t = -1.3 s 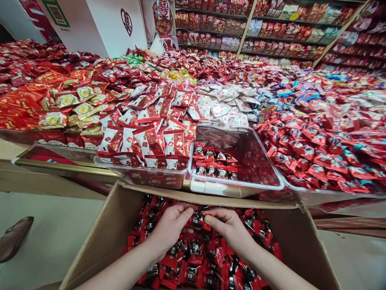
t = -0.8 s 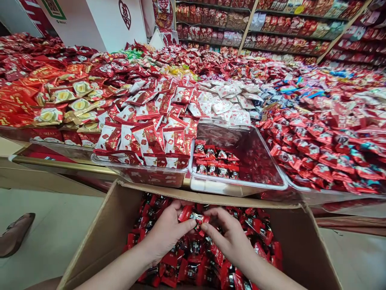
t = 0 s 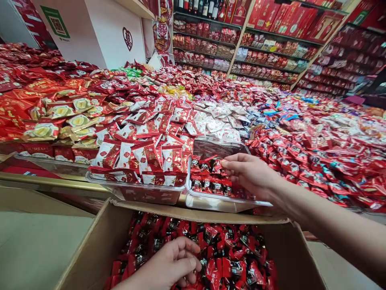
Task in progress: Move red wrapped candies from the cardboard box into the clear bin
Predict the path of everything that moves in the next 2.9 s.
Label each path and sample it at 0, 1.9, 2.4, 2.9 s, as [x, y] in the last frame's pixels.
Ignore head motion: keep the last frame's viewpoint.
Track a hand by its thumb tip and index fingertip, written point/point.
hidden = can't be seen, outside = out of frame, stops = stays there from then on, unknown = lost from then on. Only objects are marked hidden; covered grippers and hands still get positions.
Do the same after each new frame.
right hand: [224, 164]/[227, 162] [195, 171]/[196, 162] [207, 266]/[199, 256] [202, 259]/[198, 266]

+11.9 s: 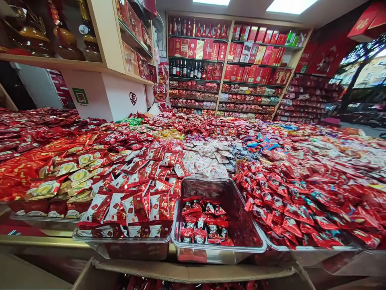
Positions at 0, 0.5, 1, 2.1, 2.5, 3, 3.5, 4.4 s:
red and black wrapped candy: hidden outside outside outside [217, 225] [211, 221] [211, 218] hidden

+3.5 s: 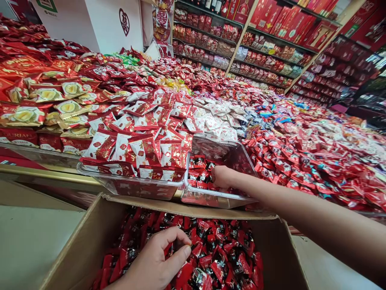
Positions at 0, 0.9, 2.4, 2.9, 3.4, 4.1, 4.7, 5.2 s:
red and black wrapped candy: hidden [191, 243] [215, 234] hidden hidden hidden hidden hidden
left hand: [189, 245]/[190, 249] [189, 237]/[184, 218] [183, 264]/[190, 233] [183, 246]/[190, 237] [186, 244]/[192, 241] [182, 249]/[189, 245] [181, 259]/[189, 249] [192, 250]/[190, 252]
right hand: [213, 186]/[212, 183] [199, 247]/[204, 248] [215, 243]/[216, 231] unknown

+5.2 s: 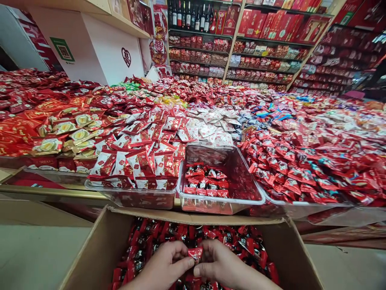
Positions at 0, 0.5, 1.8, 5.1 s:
left hand: [194, 260]/[192, 263] [197, 261]/[196, 245] [182, 249]/[195, 231] [194, 258]/[191, 228]
right hand: [192, 274]/[195, 264] [199, 248]/[203, 255] [201, 266]/[194, 244] [195, 261]/[194, 244]

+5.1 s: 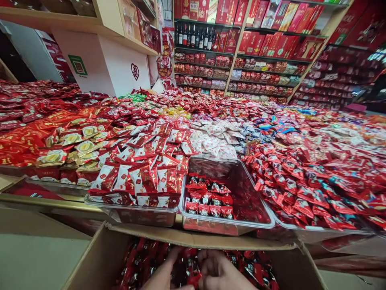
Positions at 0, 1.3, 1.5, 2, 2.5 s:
red and black wrapped candy: hidden outside [194, 282] [200, 281] [199, 196]
left hand: [197, 287]/[194, 248] [192, 289]/[204, 257] [187, 259]/[211, 282] [194, 275]/outside outside
right hand: [198, 289]/[197, 268] [200, 285]/[193, 261] [202, 274]/[207, 283] [208, 283]/outside [201, 200]/[201, 202]

